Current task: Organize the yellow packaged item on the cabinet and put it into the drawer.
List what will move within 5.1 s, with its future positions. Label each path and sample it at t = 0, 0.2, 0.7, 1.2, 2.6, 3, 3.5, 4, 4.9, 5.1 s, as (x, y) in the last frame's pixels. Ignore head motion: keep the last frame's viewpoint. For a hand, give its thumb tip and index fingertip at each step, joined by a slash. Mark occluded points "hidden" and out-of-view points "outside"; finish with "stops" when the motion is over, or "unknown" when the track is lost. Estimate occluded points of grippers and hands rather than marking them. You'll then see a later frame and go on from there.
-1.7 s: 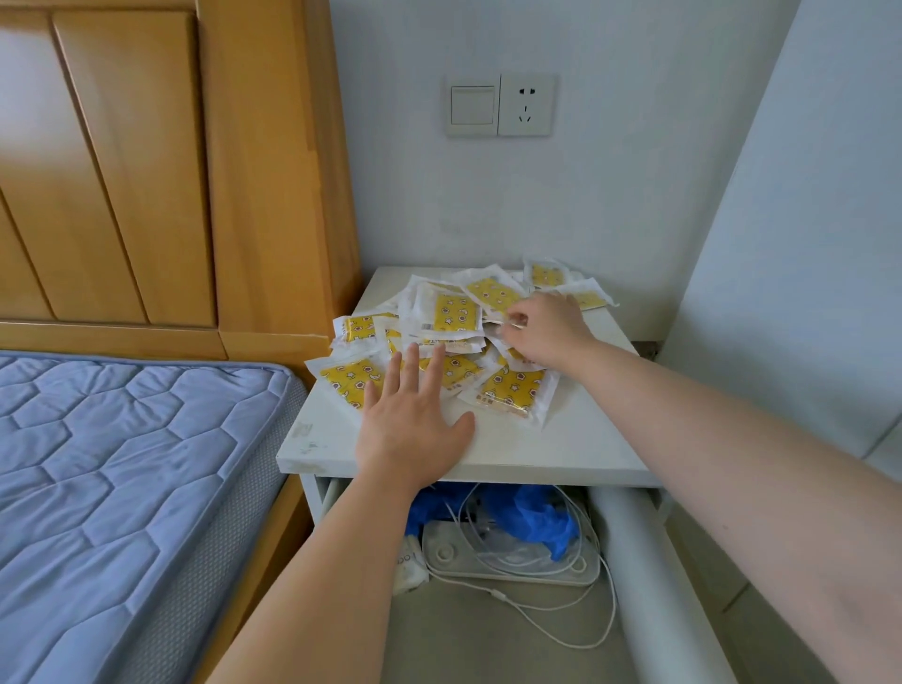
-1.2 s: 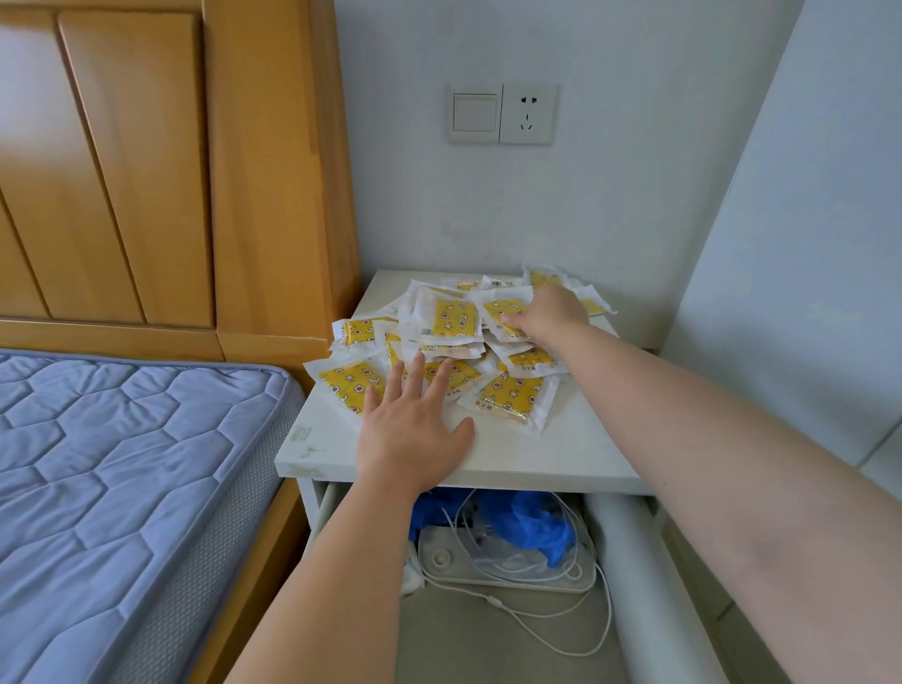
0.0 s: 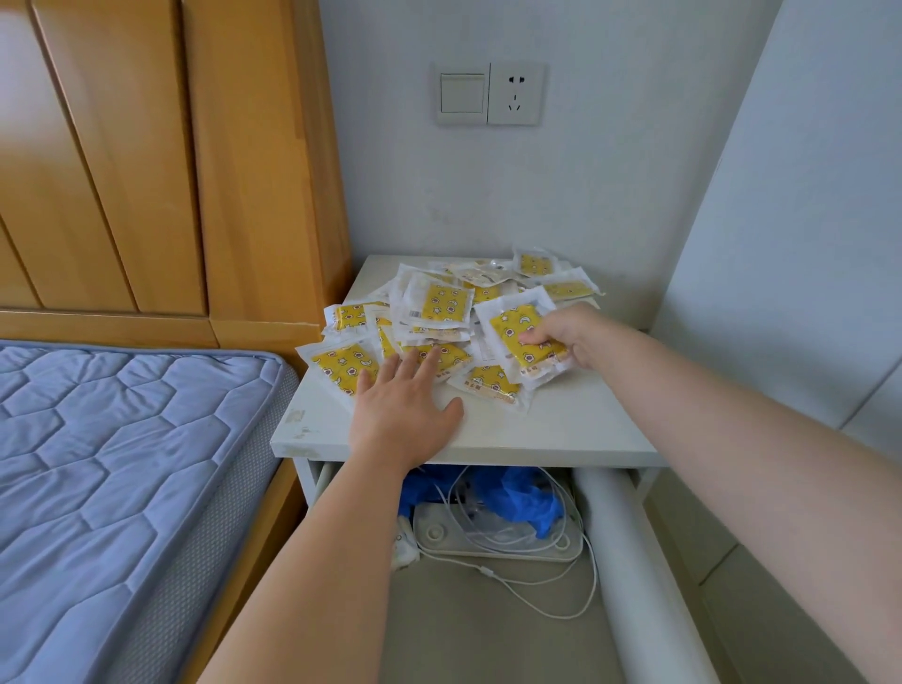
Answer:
yellow packets in white wrappers: (523, 334) (558, 349) (598, 350) (599, 360) (592, 388) (605, 529) outside outside outside outside
yellow packet in white wrapper: (345, 365) (345, 365) (357, 365) (384, 379) (500, 377) (480, 494) (423, 628) (438, 603) (559, 683) outside
left hand: (457, 390)/(437, 335) (451, 392)/(440, 347) (442, 384)/(433, 357) (404, 390)/(375, 373) (516, 394)/(460, 372) (505, 521)/(509, 507) (421, 652)/(408, 646) (422, 627)/(422, 631) outside/(494, 664) outside
right hand: (516, 349)/(527, 337) (537, 349)/(549, 347) (584, 352)/(580, 340) (579, 361)/(587, 356) (575, 385)/(571, 376) (574, 520)/(583, 502) outside outside (575, 639)/(570, 644) outside

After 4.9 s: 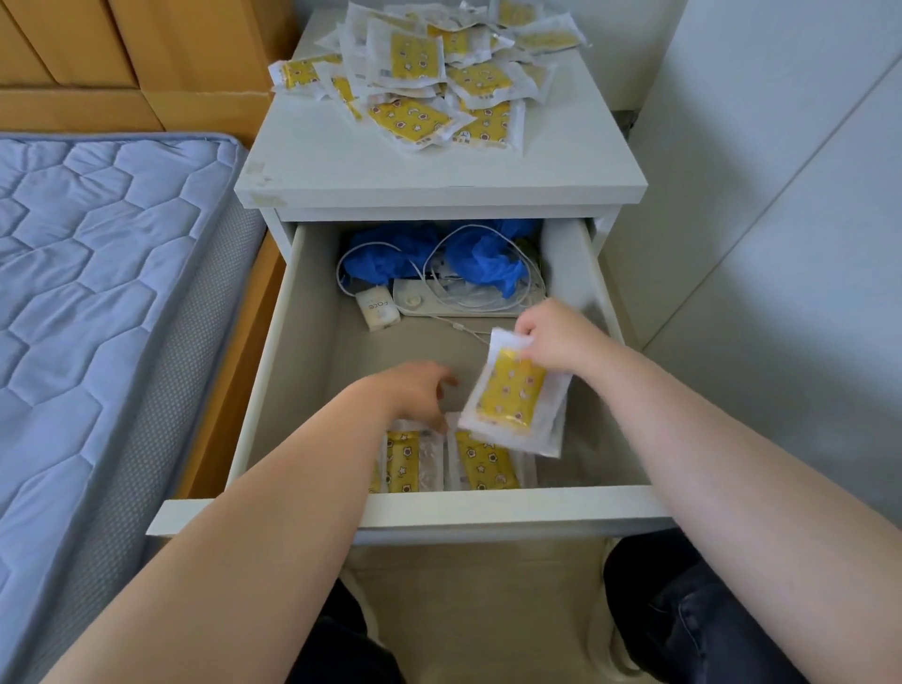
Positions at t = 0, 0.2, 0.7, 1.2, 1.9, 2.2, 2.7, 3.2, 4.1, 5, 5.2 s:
yellow packets in white wrappers: (488, 463) (488, 463) (484, 457) (473, 441) (473, 441) (473, 441) (473, 441) hidden hidden hidden hidden
yellow packet in white wrapper: (513, 391) (535, 447) (535, 454) (530, 436) (530, 436) (530, 436) (530, 436) hidden hidden hidden hidden
stack of yellow packets: (413, 56) (413, 56) (413, 56) (413, 56) (413, 56) (413, 56) (413, 56) (408, 52) (429, 116) (431, 125) (431, 124)
left hand: (448, 426)/(462, 377) (461, 443)/(469, 398) (463, 472)/(477, 409) (475, 421)/(478, 382) (460, 223)/(464, 115) (445, 186)/(433, 100) (406, 139)/(356, 87) (411, 136)/(369, 97) (406, 126)/(396, 94) (410, 142)/(397, 112) (410, 140)/(398, 111)
right hand: (525, 350)/(520, 353) (532, 405)/(524, 411) (532, 460)/(522, 417) (505, 401)/(507, 367) (530, 238)/(533, 166) (513, 177)/(528, 104) (460, 90)/(481, 43) (423, 71)/(416, 66) (454, 74)/(453, 57) (395, 76)/(397, 54) (404, 69)/(400, 46)

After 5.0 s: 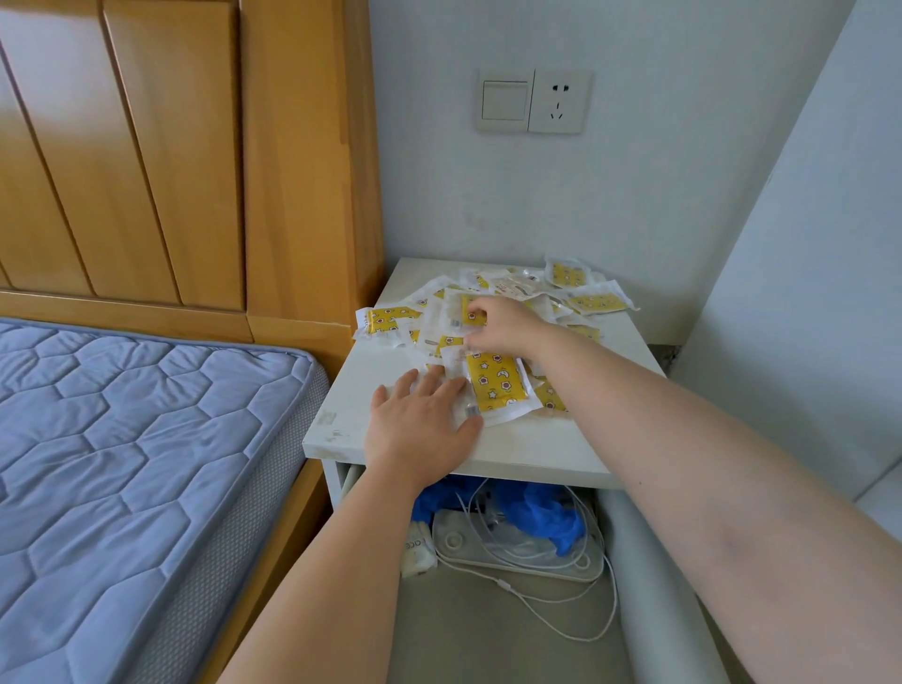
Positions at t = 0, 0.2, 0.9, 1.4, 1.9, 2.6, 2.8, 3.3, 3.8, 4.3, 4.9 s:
stack of yellow packets: (496, 382) (496, 382) (495, 381) (487, 374) (479, 379) (479, 382) (478, 381) (461, 386) stops
bunch of yellow packets: (543, 346) (543, 346) (543, 346) (543, 346) (543, 346) (543, 346) (543, 346) (534, 347) (532, 371) (535, 382) (554, 378)
left hand: (478, 406)/(466, 372) (478, 406)/(468, 372) (474, 407)/(462, 368) (472, 398)/(441, 358) (455, 372)/(431, 351) (444, 396)/(451, 367) (445, 394)/(454, 372) (457, 373)/(410, 339) (455, 371)/(420, 338) stops
right hand: (467, 336)/(469, 314) (475, 330)/(473, 310) (455, 332)/(465, 317) (481, 400)/(488, 362) (514, 397)/(487, 367) (491, 396)/(507, 331) (491, 401)/(497, 333) (531, 355)/(535, 322) (556, 333)/(572, 364) (550, 333)/(576, 303) (589, 388)/(582, 389)

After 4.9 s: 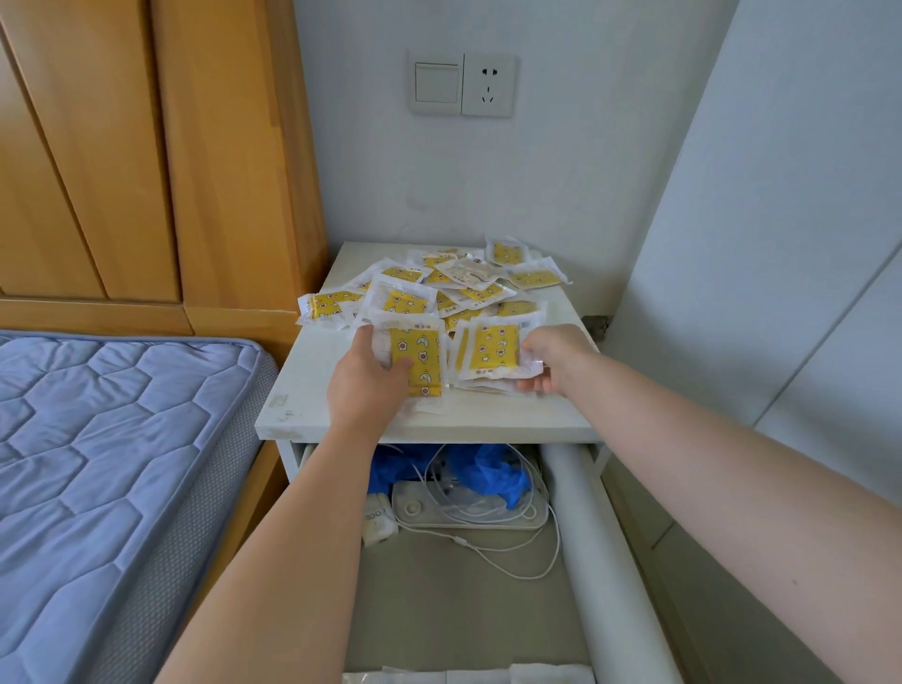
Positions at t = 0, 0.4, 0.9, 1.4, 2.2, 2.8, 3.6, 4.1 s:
stack of yellow packets: (414, 361) (414, 362) (442, 432) (401, 580) (388, 574) (449, 634) outside outside
bunch of yellow packets: (495, 348) (484, 350) (529, 391) (504, 557) (393, 560) (456, 624) outside outside
left hand: (406, 349)/(370, 317) (407, 351)/(369, 318) (430, 413)/(410, 388) (393, 550)/(368, 522) (384, 543)/(371, 525) (426, 593)/(421, 590) outside/(394, 666) outside/(396, 662)
right hand: (525, 354)/(519, 356) (509, 335)/(527, 345) (558, 399)/(563, 393) (532, 568)/(523, 557) (466, 556)/(464, 558) (473, 585)/(463, 575) outside/(428, 680) outside/(432, 667)

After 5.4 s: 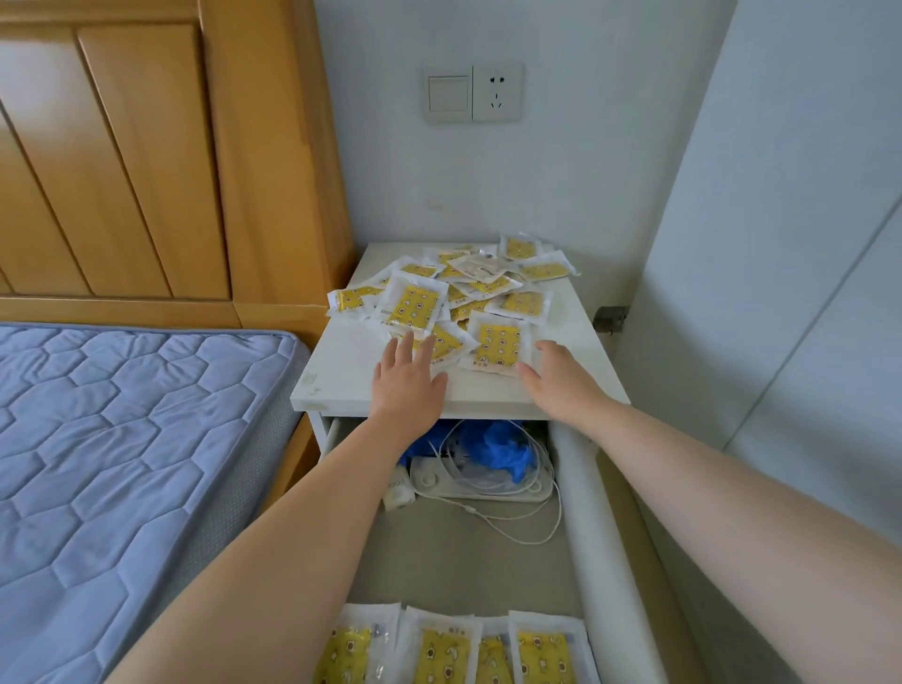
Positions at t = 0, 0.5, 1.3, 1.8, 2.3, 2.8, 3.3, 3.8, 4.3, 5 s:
bunch of yellow packets: (413, 305) (413, 306) (403, 339) (405, 338) (405, 338) (405, 339) (409, 339) (416, 346) (460, 359) (489, 346)
bunch of yellow packets: (496, 344) (496, 344) (496, 344) (496, 344) (504, 339) (503, 343) (532, 341) (553, 329) (551, 330) (545, 325)
left hand: (441, 368)/(429, 328) (449, 355)/(426, 313) (452, 357)/(448, 330) (455, 355)/(446, 335) (454, 353)/(446, 339) (455, 354)/(444, 339) (455, 354)/(448, 342) (408, 343)/(375, 320) (473, 352)/(433, 349) (501, 338)/(455, 313)
right hand: (517, 360)/(534, 346) (494, 358)/(526, 332) (532, 326)/(545, 308) (548, 307)/(543, 326) (532, 318)/(542, 324) (480, 340)/(525, 329) (513, 352)/(528, 338) (533, 335)/(543, 325) (536, 335)/(538, 328) (519, 342)/(528, 329)

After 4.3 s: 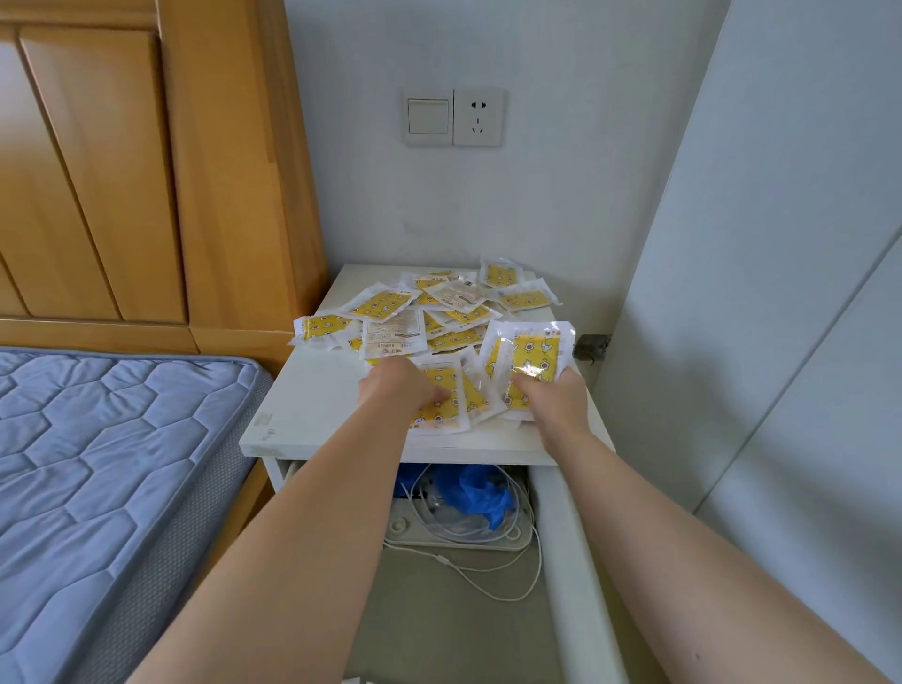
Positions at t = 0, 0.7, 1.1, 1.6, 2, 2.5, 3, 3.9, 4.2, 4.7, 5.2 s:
bunch of yellow packets: (435, 394) (467, 381) (500, 403) (534, 519) (466, 563) (383, 529) (377, 541) (409, 590) (441, 627) (498, 618) outside
bunch of yellow packets: (531, 368) (526, 362) (570, 397) (628, 513) (551, 581) (495, 572) (464, 653) outside stops
left hand: (448, 389)/(405, 384) (478, 375)/(429, 347) (491, 408)/(438, 376) (514, 519)/(493, 525) (456, 580)/(445, 566) (380, 544)/(383, 538) (370, 549)/(370, 540) (403, 594)/(397, 580) (430, 626)/(431, 601) (417, 659)/(445, 608) outside/(461, 664)
right hand: (515, 373)/(518, 366) (497, 381)/(507, 367) (527, 413)/(535, 402) (554, 527)/(560, 502) (533, 542)/(527, 550) (506, 542)/(497, 536) (472, 626)/(483, 612) outside (461, 585)/(468, 548) (515, 563)/(514, 579) outside/(514, 682)

